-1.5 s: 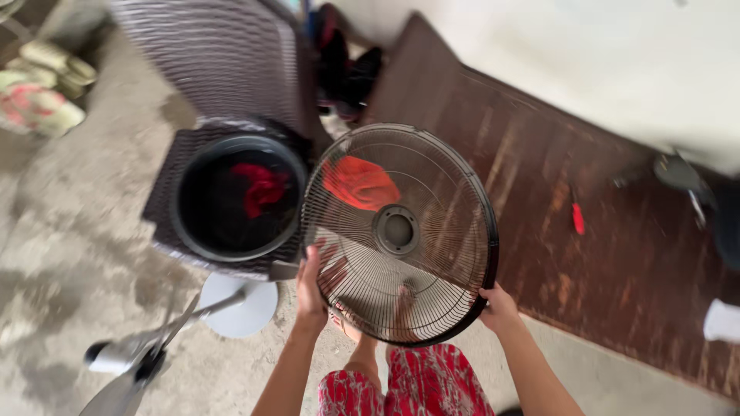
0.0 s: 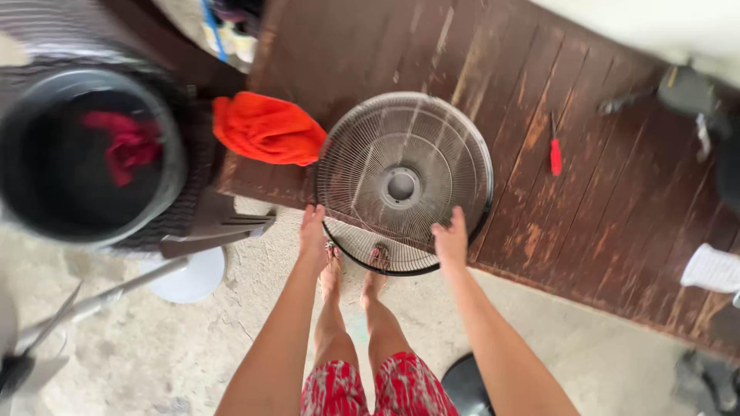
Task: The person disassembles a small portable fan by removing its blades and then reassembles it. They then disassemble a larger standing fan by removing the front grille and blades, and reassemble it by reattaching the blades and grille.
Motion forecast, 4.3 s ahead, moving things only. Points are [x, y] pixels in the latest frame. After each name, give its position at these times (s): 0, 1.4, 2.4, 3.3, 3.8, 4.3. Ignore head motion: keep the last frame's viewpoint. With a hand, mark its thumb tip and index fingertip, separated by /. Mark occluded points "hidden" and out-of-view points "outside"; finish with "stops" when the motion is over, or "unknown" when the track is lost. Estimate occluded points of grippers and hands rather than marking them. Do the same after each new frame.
round wire front fan grille: [402, 185] [455, 105] stops
small white pedestal fan with grey blades: [81, 310] [180, 267] [171, 303] outside outside outside
left hand: [319, 208]/[310, 206] [71, 392]/[83, 383] [39, 379]/[62, 358] outside outside outside
right hand: [434, 224]/[457, 205] [40, 309]/[69, 302] [72, 318]/[74, 327] outside outside outside

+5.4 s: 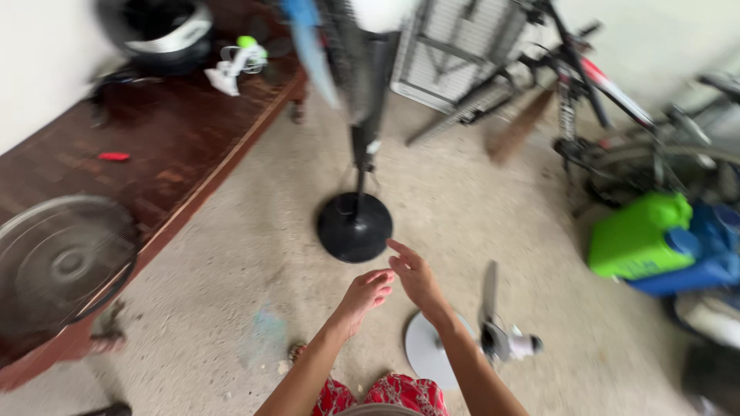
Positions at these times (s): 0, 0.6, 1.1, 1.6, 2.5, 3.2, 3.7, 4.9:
blue three-blade fan propeller: [308, 40] [308, 40] [308, 40] [308, 40] [327, 41] [331, 48] [328, 53] [337, 43]
left hand: [385, 276]/[391, 272] [271, 229]/[271, 214] [269, 142]/[279, 127] outside [283, 24]/[294, 36] [287, 31]/[292, 47] [288, 28]/[288, 43] [282, 38]/[275, 56]
right hand: [393, 261]/[390, 244] [273, 223]/[279, 204] [285, 136]/[289, 123] [312, 65]/[310, 61] [312, 57]/[327, 79] [315, 64]/[332, 86] [319, 71]/[323, 74] [334, 69]/[341, 86]

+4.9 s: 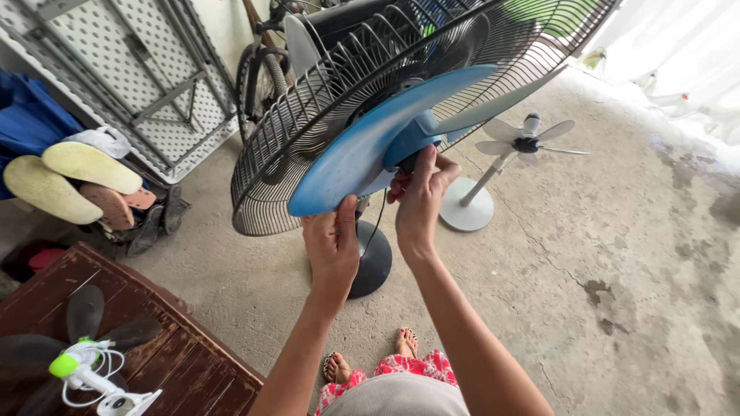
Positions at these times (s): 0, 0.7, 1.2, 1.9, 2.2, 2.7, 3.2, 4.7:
left hand: [356, 198]/[355, 223] [347, 196]/[343, 223] [341, 187]/[339, 216] [337, 191]/[339, 215] [338, 191]/[339, 218] [338, 190]/[342, 210] stops
right hand: [438, 146]/[427, 158] [442, 157]/[404, 172] [416, 168]/[430, 156] [427, 160]/[420, 162] [430, 163]/[418, 168] [434, 159]/[406, 173] [439, 160]/[405, 176] [430, 161]/[399, 174]

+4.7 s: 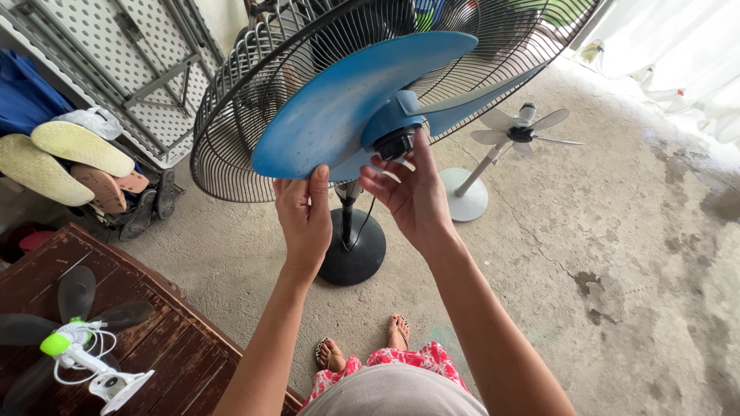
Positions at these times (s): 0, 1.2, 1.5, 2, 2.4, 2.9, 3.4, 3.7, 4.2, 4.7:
blue three-blade fan propeller: [384, 113] [385, 113] [386, 111] [394, 118] [394, 121] [391, 123] [393, 122] [390, 124] [399, 133] [413, 208]
black blade retaining cap: [394, 143] [400, 171] [412, 180] [419, 168] [418, 168] [416, 171] [420, 172] [418, 174] [412, 187] [423, 246]
large black standing fan with rear grille: [348, 191] [348, 191] [348, 191] [348, 191] [348, 191] [348, 191] [348, 191] [354, 197] [355, 203] [351, 136]
left hand: [326, 170]/[329, 192] [325, 170]/[330, 194] [326, 170]/[329, 196] [323, 171]/[335, 175] [322, 175]/[335, 183] [317, 166]/[310, 187] [242, 168]/[177, 162] [218, 121]/[222, 116] [217, 127]/[220, 121] [210, 134]/[213, 124]
right hand: [423, 141]/[391, 155] [418, 141]/[396, 150] [402, 156]/[410, 131] [399, 153]/[410, 113] [398, 156]/[409, 118] [395, 161]/[407, 122] [417, 138]/[409, 119] [416, 140]/[406, 117] [412, 167]/[400, 154] [417, 219]/[419, 209]

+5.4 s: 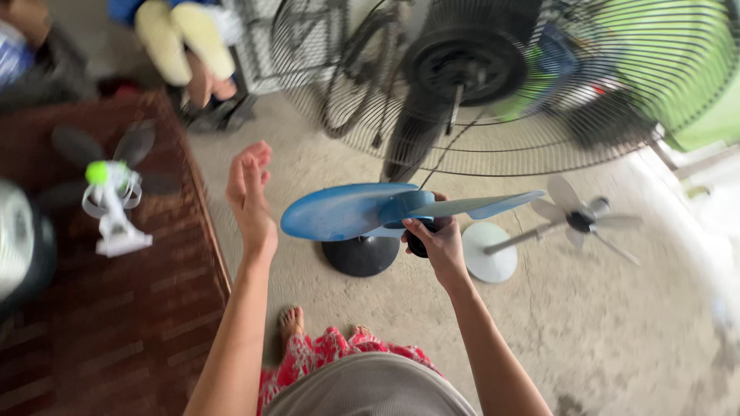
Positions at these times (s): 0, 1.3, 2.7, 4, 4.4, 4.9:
blue three-blade fan propeller: [402, 209] outside outside outside hidden hidden
black blade retaining cap: [419, 243] outside outside hidden hidden hidden
large black standing fan with rear grille: [437, 98] [437, 98] [437, 98] [437, 98] [437, 98] [380, 178]
left hand: [248, 160]/[260, 143] outside outside [327, 366]/[325, 350] [329, 238]/[304, 219] [254, 166]/[259, 151]
right hand: [405, 218]/[417, 201] outside outside [351, 336]/[347, 325] [420, 235]/[409, 224] [387, 173]/[405, 175]

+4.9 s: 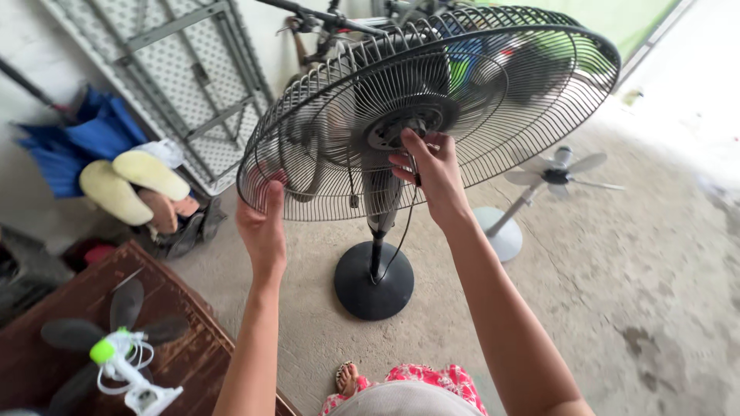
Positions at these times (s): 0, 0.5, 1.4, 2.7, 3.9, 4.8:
large black standing fan with rear grille: [395, 150] [378, 157] [399, 149] [394, 155] [386, 150] [390, 143]
left hand: [276, 189]/[271, 175] [269, 220]/[263, 194] [284, 201]/[297, 199] [273, 203]/[265, 199] [320, 238]/[312, 192] [309, 219]/[307, 184]
right hand: [410, 131]/[420, 134] [378, 139]/[417, 129] [413, 113]/[427, 121] [428, 124]/[403, 151] [401, 143]/[411, 137] [399, 130]/[431, 113]

